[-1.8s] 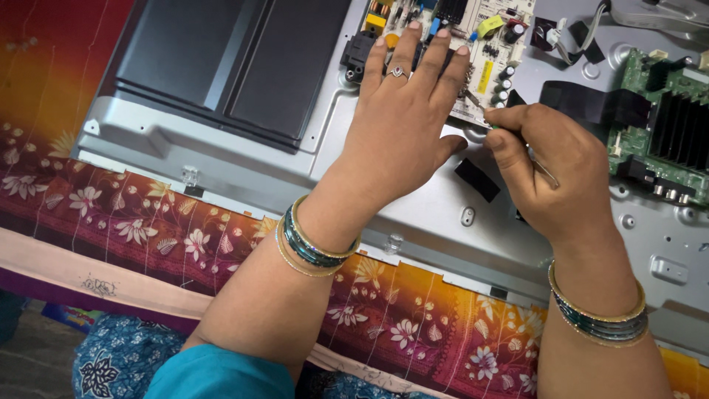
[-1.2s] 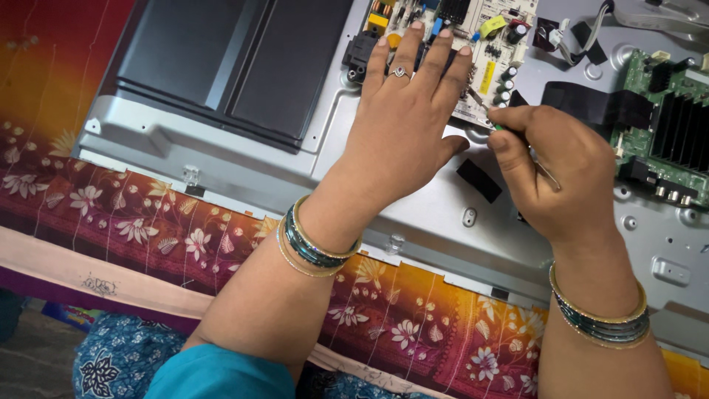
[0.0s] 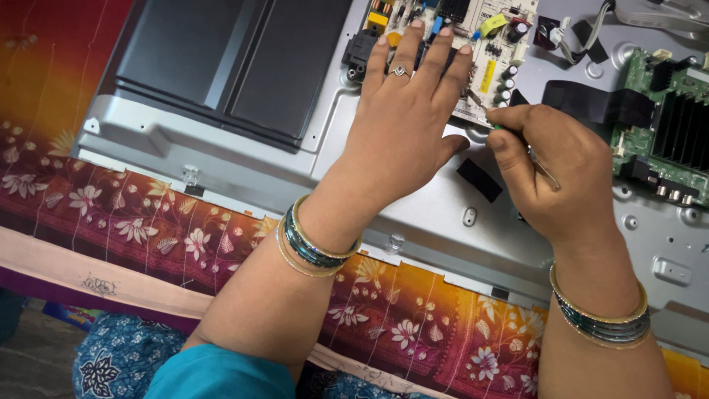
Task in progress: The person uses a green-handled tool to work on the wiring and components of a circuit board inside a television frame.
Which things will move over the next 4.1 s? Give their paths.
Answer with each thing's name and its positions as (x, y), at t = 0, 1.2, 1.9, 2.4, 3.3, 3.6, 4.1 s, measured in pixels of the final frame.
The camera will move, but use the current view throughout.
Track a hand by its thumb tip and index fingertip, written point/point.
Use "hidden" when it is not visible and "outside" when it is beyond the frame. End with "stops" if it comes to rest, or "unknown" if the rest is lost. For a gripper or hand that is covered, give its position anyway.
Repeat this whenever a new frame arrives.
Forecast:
green-handled screwdriver: (511, 139) (532, 131) (513, 136) (512, 135) (508, 135) stops
right hand: (492, 129)/(499, 126) (517, 115)/(525, 112) (486, 131)/(500, 124) (490, 130)/(499, 120) (491, 133)/(499, 120) (488, 136)/(496, 117) (483, 136)/(494, 119)

